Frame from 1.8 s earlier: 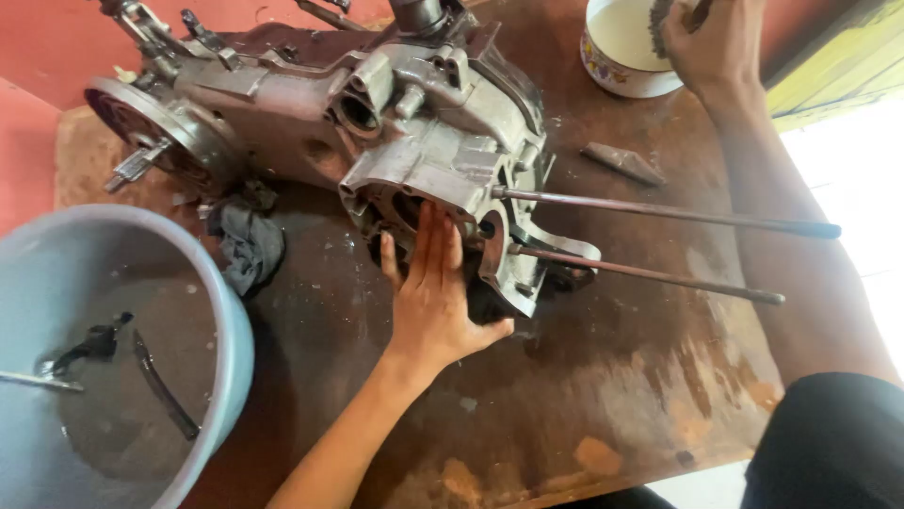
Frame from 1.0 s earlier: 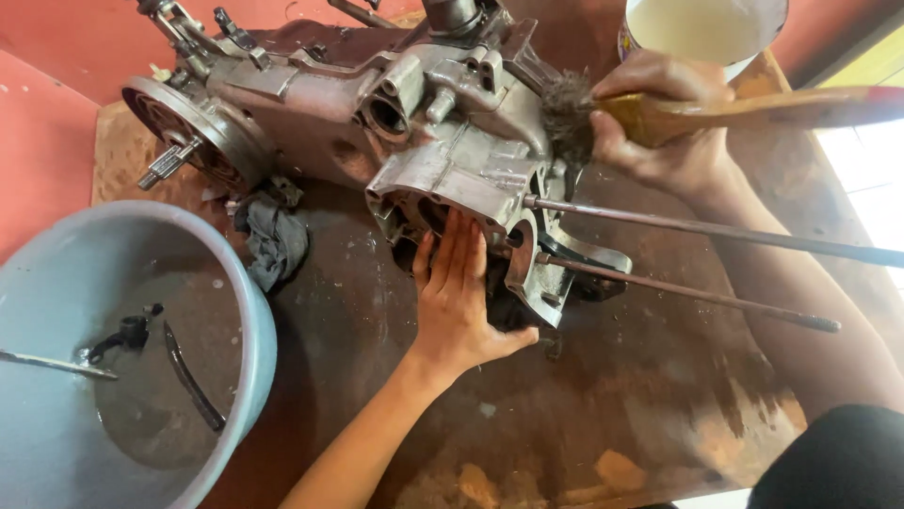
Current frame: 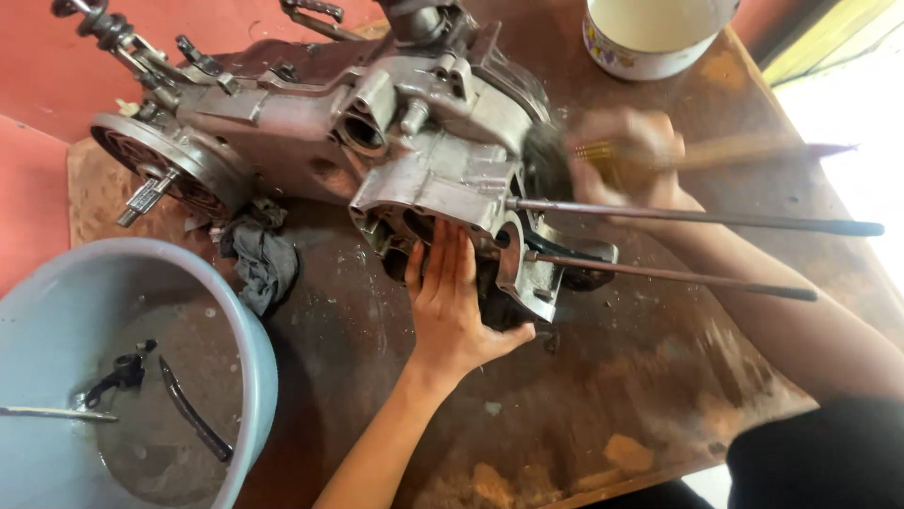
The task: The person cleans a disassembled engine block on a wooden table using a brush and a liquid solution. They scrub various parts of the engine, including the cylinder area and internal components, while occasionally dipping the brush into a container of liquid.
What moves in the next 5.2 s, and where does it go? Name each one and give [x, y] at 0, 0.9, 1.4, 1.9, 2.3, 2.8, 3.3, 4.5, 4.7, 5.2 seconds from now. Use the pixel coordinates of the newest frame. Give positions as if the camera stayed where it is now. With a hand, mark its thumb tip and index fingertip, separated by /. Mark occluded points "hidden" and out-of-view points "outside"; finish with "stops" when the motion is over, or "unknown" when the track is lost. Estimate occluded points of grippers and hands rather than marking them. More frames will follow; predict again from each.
wooden brush with red-tipped handle: [678, 156] [696, 115] [687, 149] [656, 157] [493, 72] [544, 72] [687, 125] [664, 161] [639, 178] [621, 153]
right hand: [573, 164]/[574, 146] [611, 125]/[620, 91] [601, 187]/[597, 175] [578, 198]/[573, 178] [454, 172]/[445, 147] [499, 172]/[492, 152] [577, 159]/[577, 144] [552, 196]/[552, 188] [571, 217]/[570, 205] [578, 224]/[571, 201]

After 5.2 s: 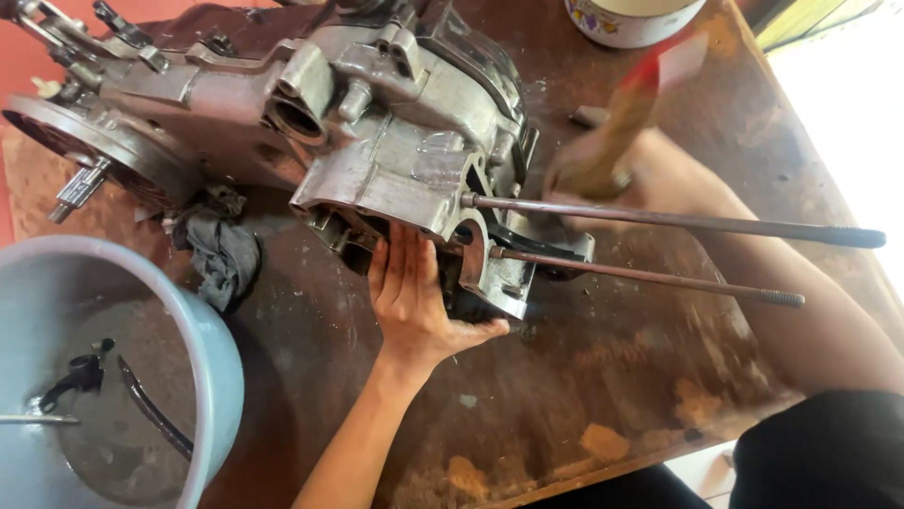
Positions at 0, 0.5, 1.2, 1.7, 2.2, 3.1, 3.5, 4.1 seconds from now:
wooden brush with red-tipped handle: [610, 139] [648, 116] [634, 123] [600, 158] [646, 135] [642, 148] [752, 301] [597, 348]
right hand: [562, 218]/[554, 192] [549, 186]/[546, 169] [557, 185]/[564, 172] [562, 198]/[556, 164] [570, 217]/[571, 198] [574, 193]/[572, 181] [689, 283]/[689, 276] [564, 334]/[543, 296]

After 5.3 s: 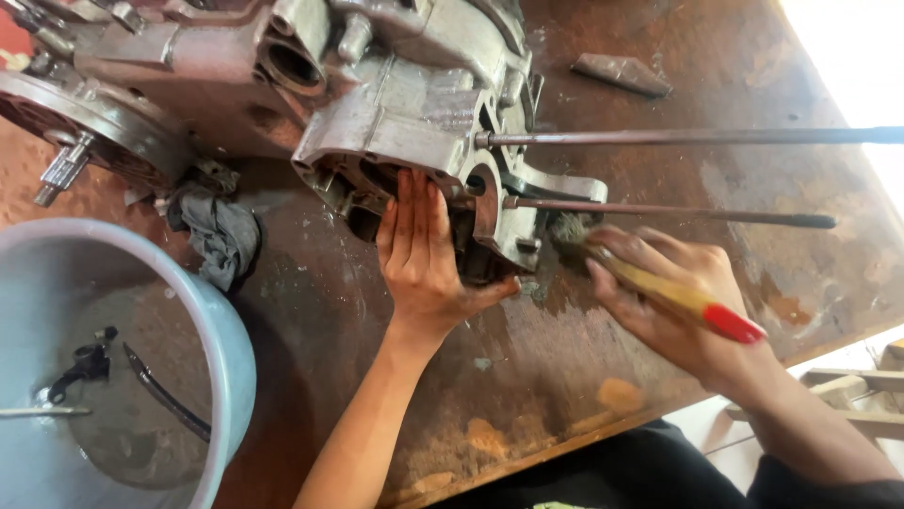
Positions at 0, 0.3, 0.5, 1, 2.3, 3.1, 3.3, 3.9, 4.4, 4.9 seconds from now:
wooden brush with red-tipped handle: [650, 281] [612, 302] [646, 292] [652, 288] [611, 295] [684, 290] [691, 296] [651, 302] [623, 304] [667, 313]
right hand: [595, 269]/[591, 240] [568, 267]/[567, 241] [586, 260]/[587, 232] [581, 279]/[573, 244] [586, 279]/[566, 231] [607, 280]/[603, 246] [617, 292]/[598, 261] [596, 288]/[597, 268] [582, 283]/[566, 241] [593, 296]/[579, 253]

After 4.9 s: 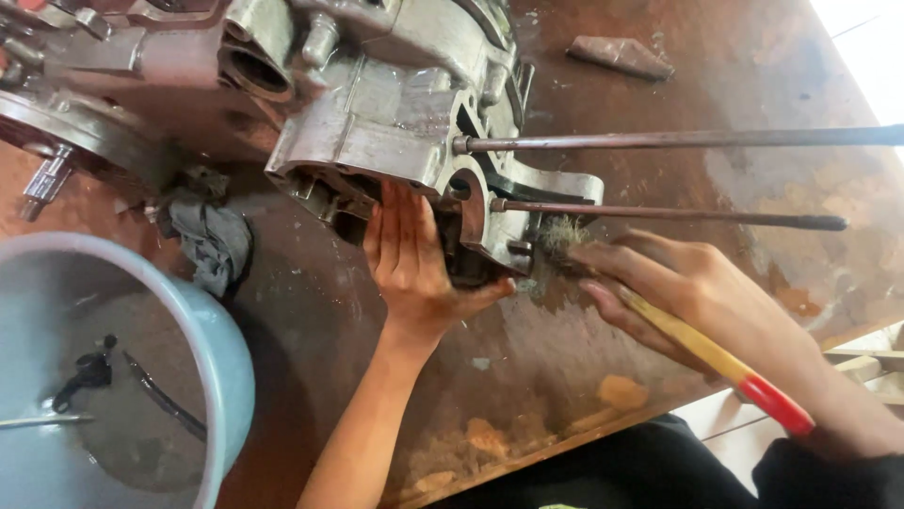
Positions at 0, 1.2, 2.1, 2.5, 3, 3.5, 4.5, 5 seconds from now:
wooden brush with red-tipped handle: [667, 322] [567, 365] [586, 357] [644, 375] [642, 392] [652, 375] [631, 375] [668, 367]
left hand: [516, 281]/[415, 197] [499, 279]/[410, 204] [495, 278]/[409, 203] [507, 281]/[443, 231] [509, 295]/[461, 226] [516, 291]/[462, 232] [504, 289]/[412, 220] [502, 278]/[412, 210]
right hand: [589, 304]/[573, 259] [505, 290]/[498, 264] [510, 290]/[511, 259] [543, 307]/[543, 268] [542, 315]/[538, 283] [551, 297]/[553, 273] [543, 327]/[537, 297] [552, 310]/[551, 284]

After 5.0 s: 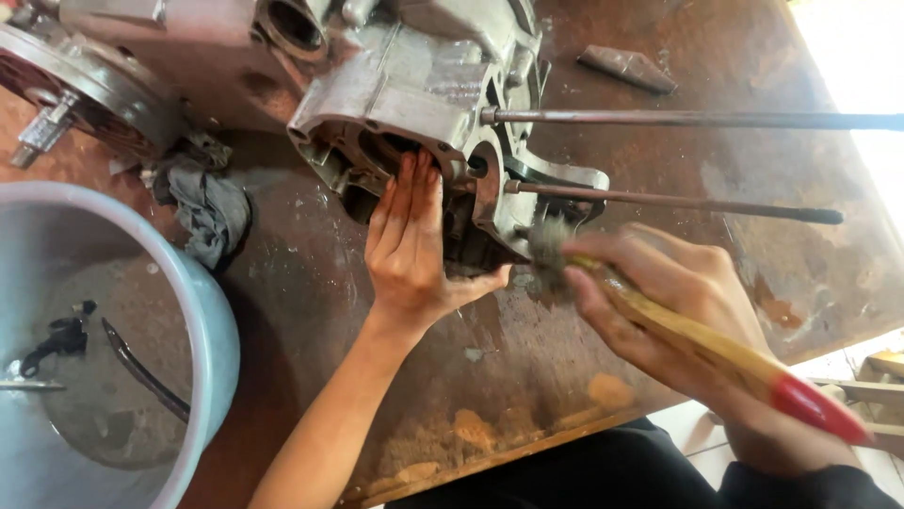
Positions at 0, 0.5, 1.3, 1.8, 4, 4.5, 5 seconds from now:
wooden brush with red-tipped handle: [681, 331] [744, 287] [739, 313] [660, 291] outside outside outside
left hand: [510, 252]/[431, 172] [513, 257]/[429, 171] [516, 256]/[431, 171] [516, 257]/[432, 172] [517, 272]/[439, 183] [520, 273]/[441, 185] [517, 263]/[436, 179]
right hand: [568, 276]/[569, 250] [638, 259]/[639, 243] [640, 275]/[654, 273] [603, 269]/[636, 278] outside outside outside

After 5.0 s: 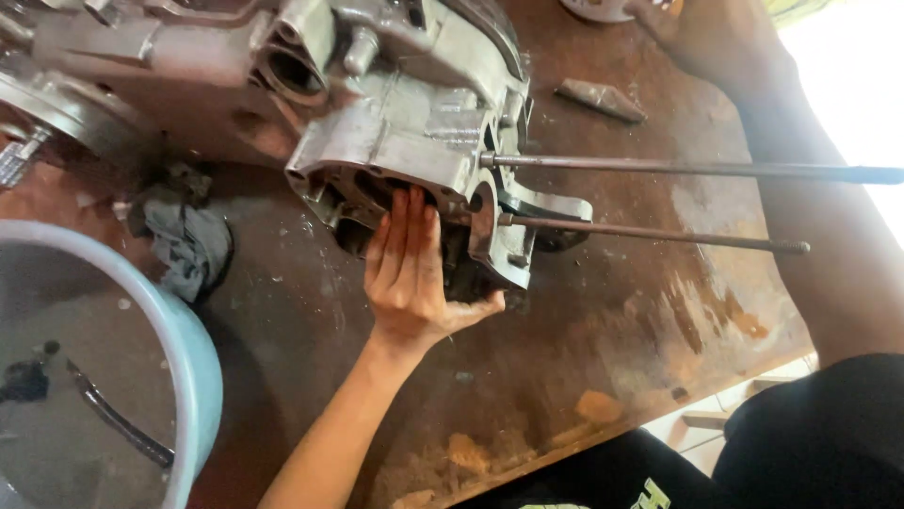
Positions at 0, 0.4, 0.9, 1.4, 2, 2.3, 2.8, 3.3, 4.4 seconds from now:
folded brown sandpaper: [602, 100] [594, 103] [587, 169] [575, 183] [560, 178] [553, 184] [553, 180] [572, 152] [636, 185]
left hand: [504, 290]/[427, 210] [502, 285]/[429, 208] [498, 284]/[428, 207] [499, 288]/[431, 208] [498, 288]/[429, 208] [499, 292]/[428, 211] [497, 288]/[425, 209] [509, 298]/[429, 216] [549, 255]/[556, 242]
right hand: [621, 41]/[639, 24] [611, 111]/[613, 88] [595, 179]/[584, 162] [582, 210]/[572, 192] [582, 207]/[582, 197] [570, 222]/[577, 201] [566, 218]/[577, 197] [566, 209]/[565, 183] [580, 199]/[566, 184]

